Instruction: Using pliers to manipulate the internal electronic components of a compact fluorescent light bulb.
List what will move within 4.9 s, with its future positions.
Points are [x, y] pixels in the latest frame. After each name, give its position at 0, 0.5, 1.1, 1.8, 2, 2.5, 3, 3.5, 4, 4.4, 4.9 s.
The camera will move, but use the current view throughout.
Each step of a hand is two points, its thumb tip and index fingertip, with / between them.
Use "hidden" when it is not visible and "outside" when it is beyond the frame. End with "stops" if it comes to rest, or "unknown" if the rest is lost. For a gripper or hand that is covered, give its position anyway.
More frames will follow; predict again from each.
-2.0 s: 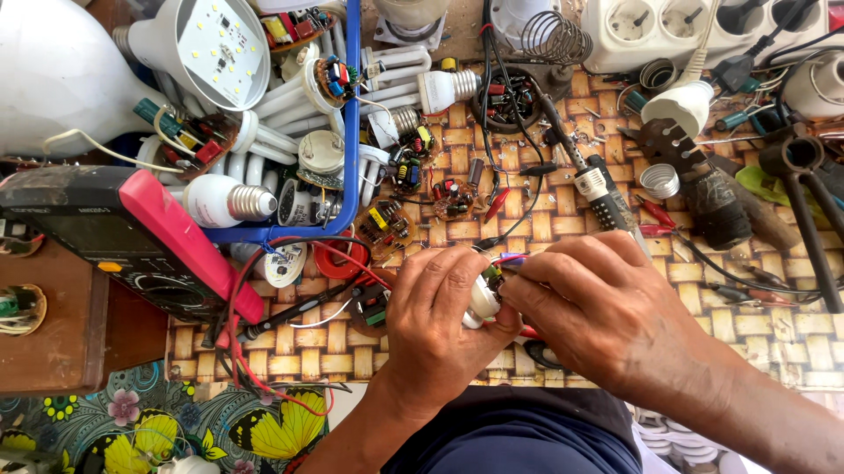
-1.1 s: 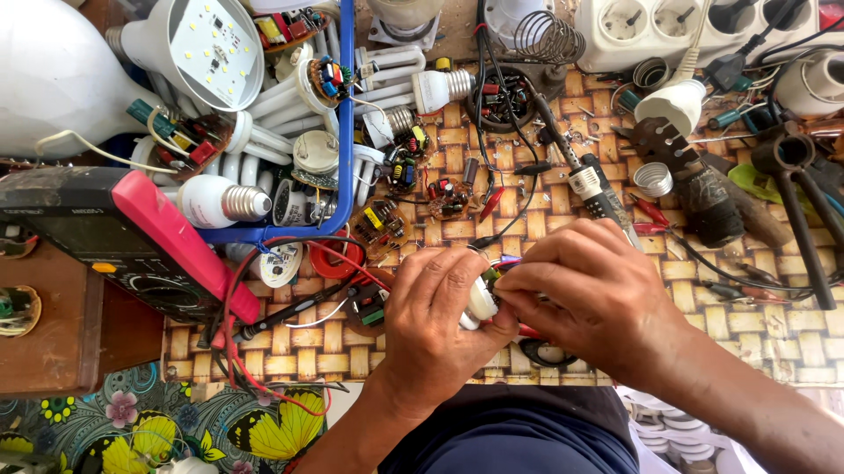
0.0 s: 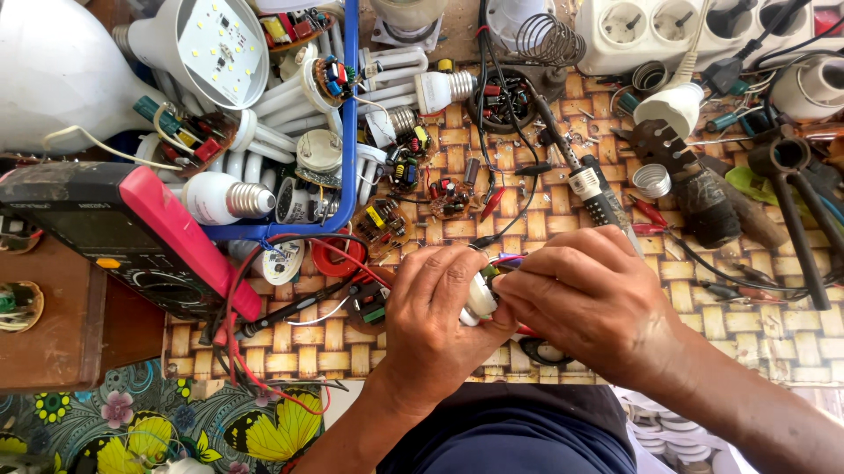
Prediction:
black-handled needle-nose pliers: hidden hidden hidden [547, 278] [556, 280] [593, 265] [555, 291] [549, 293] [549, 293] [548, 296] [549, 308]
left hand: [499, 285]/[486, 260] [504, 288]/[484, 260] [514, 294]/[493, 264] [499, 285]/[484, 260] [499, 285]/[483, 257] [494, 288]/[477, 259] [493, 289]/[478, 262] [496, 290]/[482, 261] [502, 289]/[485, 261] [498, 291]/[484, 261] [491, 285]/[480, 263]
right hand: [504, 301]/[502, 285] [510, 298]/[500, 292] [505, 295]/[501, 284] [558, 301]/[564, 292] [546, 327]/[573, 300] [599, 283]/[609, 266] [546, 310]/[581, 300] [541, 309]/[575, 303] [544, 307]/[579, 299] [546, 307]/[594, 314] [565, 323]/[596, 341]

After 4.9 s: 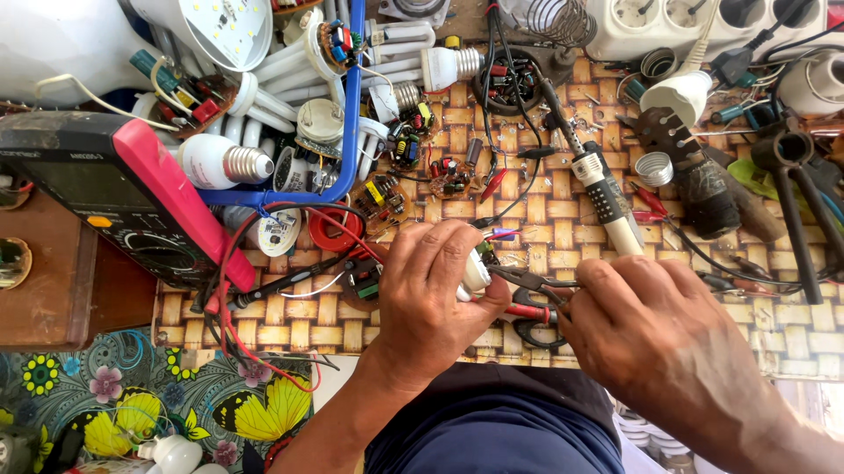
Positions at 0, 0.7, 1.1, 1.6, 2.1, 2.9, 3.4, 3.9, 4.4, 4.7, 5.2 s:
white spiral CFL bulb with exposed circuit board: [473, 273] [476, 273] [478, 275] [479, 277] [470, 282] [478, 288] [482, 288] [482, 293] [468, 304] [470, 302] [462, 291]
black-handled needle-nose pliers: [546, 287] [549, 277] [558, 282] [568, 290] [595, 254] [650, 245] [650, 245] [650, 245] [650, 245] [650, 245] [565, 244]
left hand: [489, 261]/[479, 238] [496, 268]/[487, 240] [497, 268]/[489, 239] [501, 267]/[488, 242] [499, 285]/[488, 247] [502, 289]/[498, 248] [521, 288]/[501, 247] [517, 298]/[499, 252] [504, 330]/[487, 266] [498, 327]/[491, 263] [489, 312]/[488, 256]
right hand: [561, 303]/[591, 322] [555, 289]/[589, 293] [545, 300]/[586, 310] [545, 306]/[596, 325] [584, 272]/[619, 277] [492, 279]/[500, 273] [505, 269]/[506, 278] [509, 297]/[504, 288] [523, 318]/[506, 296] [523, 316]/[510, 288] [556, 272]/[580, 240]

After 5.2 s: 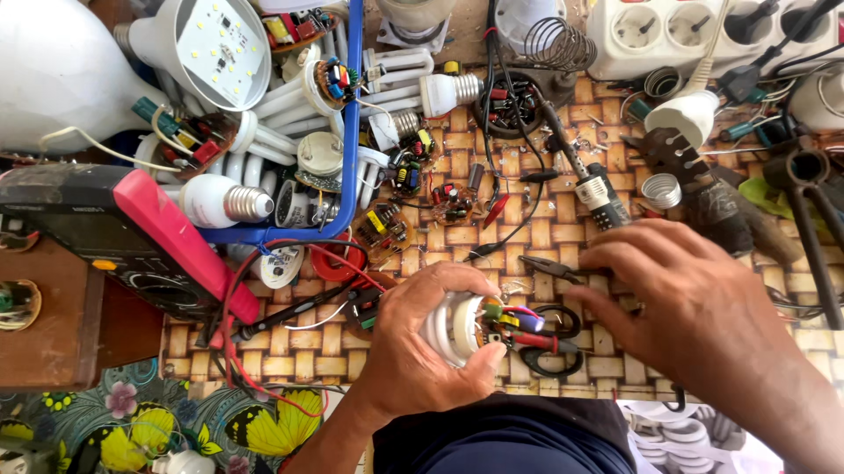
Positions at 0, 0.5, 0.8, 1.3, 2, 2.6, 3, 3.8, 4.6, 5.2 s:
white spiral CFL bulb with exposed circuit board: [466, 328] [463, 330] [460, 323] [464, 317] [468, 319] [471, 320] [473, 320] [476, 320] [477, 320] [483, 323]
black-handled needle-nose pliers: [571, 274] [604, 270] [603, 298] [552, 316] [550, 316] [553, 319] [552, 318] [556, 317] [556, 317] [566, 319]
left hand: [494, 349]/[491, 292] [495, 347]/[492, 298] [496, 336]/[494, 290] [496, 322]/[489, 279] [500, 321]/[488, 281] [503, 323]/[492, 283] [504, 324]/[493, 284] [507, 326]/[498, 282] [507, 323]/[498, 282] [521, 326]/[502, 287]
right hand: [563, 302]/[587, 268] [604, 292]/[622, 266] [613, 328]/[625, 288] [552, 336]/[588, 338] [542, 329]/[581, 338] [547, 328]/[586, 346] [546, 329]/[588, 350] [549, 330]/[592, 347] [549, 329]/[596, 345] [553, 336]/[606, 351]

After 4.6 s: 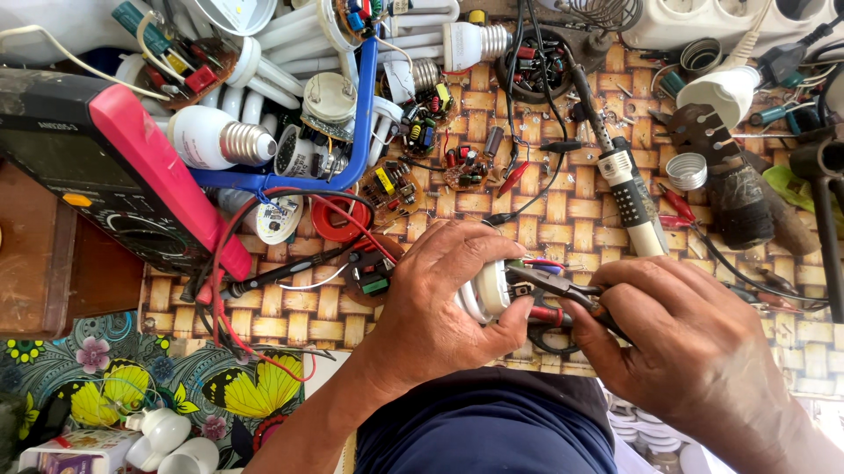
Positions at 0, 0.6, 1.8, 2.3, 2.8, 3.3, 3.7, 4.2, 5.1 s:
white spiral CFL bulb with exposed circuit board: [491, 290] [497, 293] [512, 301] [512, 298] [506, 298] [493, 288] [498, 290] [515, 305] [509, 303]
black-handled needle-nose pliers: [576, 291] [594, 292] [617, 305] [621, 306] [625, 315] [691, 265] [660, 275] [770, 283] [770, 283]
left hand: [522, 295]/[519, 250] [536, 299]/[522, 256] [559, 310]/[523, 277] [554, 308]/[516, 280] [548, 296]/[520, 262] [533, 288]/[511, 248] [543, 295]/[516, 250] [562, 316]/[540, 265] [555, 313]/[542, 263]
right hand: [565, 304]/[613, 323] [568, 311]/[623, 330] [586, 324]/[639, 347] [589, 326]/[635, 343] [604, 334]/[645, 346] [658, 276]/[687, 290] [630, 291]/[641, 279] [568, 297]/[544, 295] [551, 300]/[547, 278]

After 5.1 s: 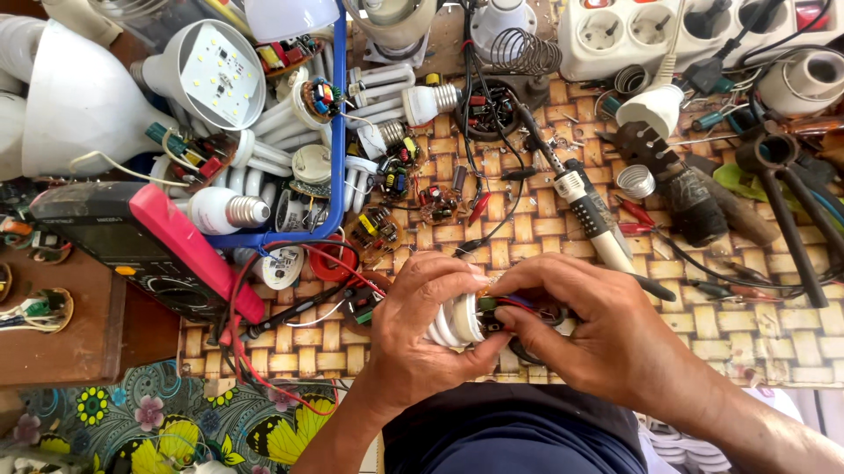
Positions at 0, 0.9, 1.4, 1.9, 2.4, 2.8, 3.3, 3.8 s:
white spiral CFL bulb with exposed circuit board: [463, 320] [471, 304] [472, 301] [474, 302] [478, 303] [486, 305] [491, 306] [480, 307]
left hand: [506, 325]/[481, 282] [500, 312]/[481, 268] [499, 305]/[479, 265] [500, 299]/[483, 266] [499, 297]/[482, 270] [503, 297]/[484, 268] [504, 294]/[488, 267] [512, 312]/[492, 273]
right hand: [500, 314]/[494, 294] [514, 291]/[498, 287] [516, 287]/[499, 281] [514, 287]/[498, 283] [510, 292]/[509, 284] [525, 292]/[527, 292] [519, 283]/[541, 281] [508, 283]/[513, 275]

